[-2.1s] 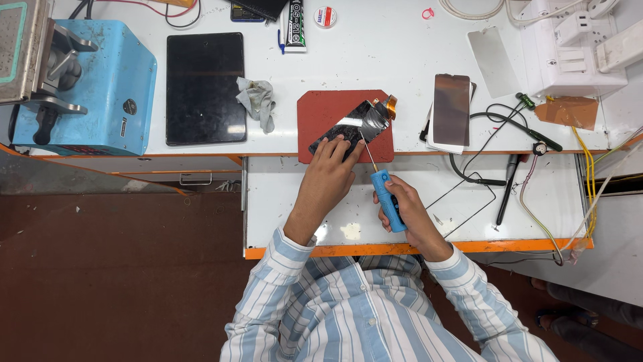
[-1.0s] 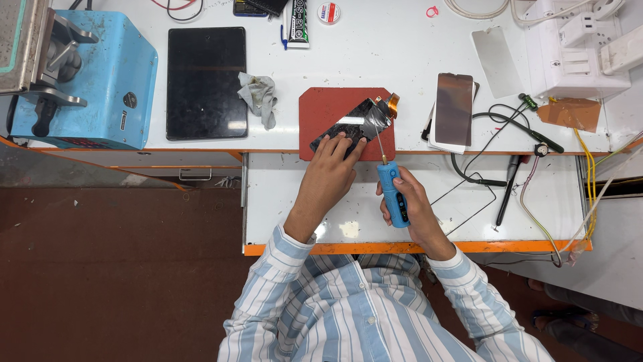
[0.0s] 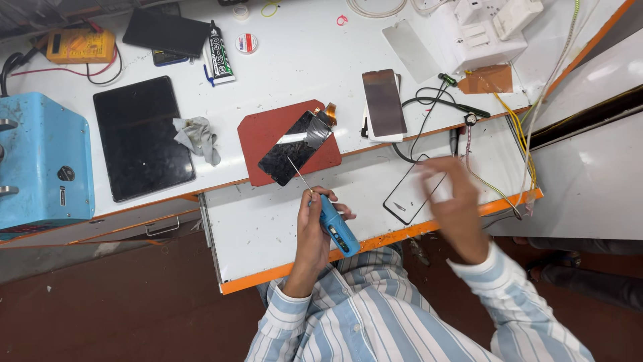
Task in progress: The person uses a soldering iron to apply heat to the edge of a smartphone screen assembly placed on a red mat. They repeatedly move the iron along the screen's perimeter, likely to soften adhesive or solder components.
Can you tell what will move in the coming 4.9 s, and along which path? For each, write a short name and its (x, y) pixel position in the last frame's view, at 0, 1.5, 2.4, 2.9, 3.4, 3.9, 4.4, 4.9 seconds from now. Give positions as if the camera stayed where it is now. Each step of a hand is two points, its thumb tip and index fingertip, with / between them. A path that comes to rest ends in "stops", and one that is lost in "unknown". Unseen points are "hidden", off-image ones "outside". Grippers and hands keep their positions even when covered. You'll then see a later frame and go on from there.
blue handheld tool with metal tip: (337, 226) (333, 227) (333, 227) (336, 226) (342, 218) (365, 195) (364, 198) (371, 196)
pastel spiral-wrapped charging cable: (482, 183) (502, 160) (486, 145) (473, 148) (445, 164) (453, 205) (476, 218) (481, 218)
black and green neckband earphones: (427, 116) (427, 116) (434, 158) (442, 157) (434, 173) (403, 200) (389, 203) (393, 204)
left hand: (316, 194)/(330, 197) (327, 199)/(331, 196) (331, 199)/(334, 196) (332, 198)/(336, 197) (357, 189)/(352, 190) (390, 185)/(379, 173) (385, 179)/(386, 178) (394, 177)/(393, 176)
right hand: (420, 180)/(425, 166) (463, 145)/(481, 145) (463, 134)/(473, 131) (452, 138)/(459, 138) (431, 158)/(429, 146) (444, 152)/(440, 140) (389, 186)/(392, 171) (404, 182)/(407, 169)

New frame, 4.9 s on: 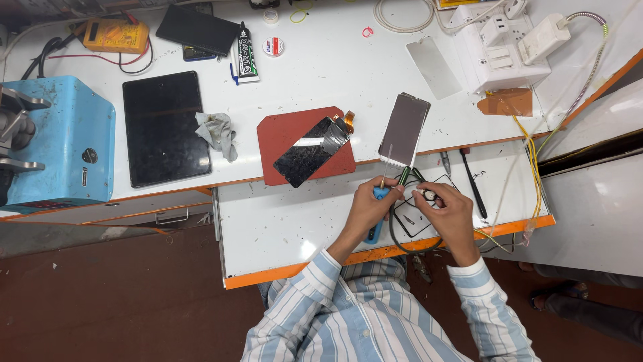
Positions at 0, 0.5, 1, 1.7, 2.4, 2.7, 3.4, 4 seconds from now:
blue handheld tool with metal tip: (379, 206) (352, 210) (359, 186) (354, 189) (343, 214) (354, 226) (403, 252) (479, 317)
pastel spiral-wrapped charging cable: (489, 239) (486, 239) (478, 237) (477, 236) (445, 244) (455, 255) (449, 268) (500, 282)
yellow cable: (530, 159) (530, 159) (530, 159) (530, 159) (541, 163) (551, 169) (536, 151) (537, 153)
left hand: (404, 190)/(403, 189) (360, 174)/(365, 185) (326, 152)/(335, 162) (328, 159)/(331, 164) (311, 181)/(315, 184) (332, 191)/(332, 194) (405, 228)/(393, 220) (491, 278)/(481, 272)
right hand: (414, 195)/(418, 183) (408, 205)/(411, 183) (392, 230)/(394, 207) (391, 228)/(389, 204) (477, 222)/(491, 212) (524, 216)/(539, 211) (495, 213)/(510, 210) (506, 227)/(528, 198)

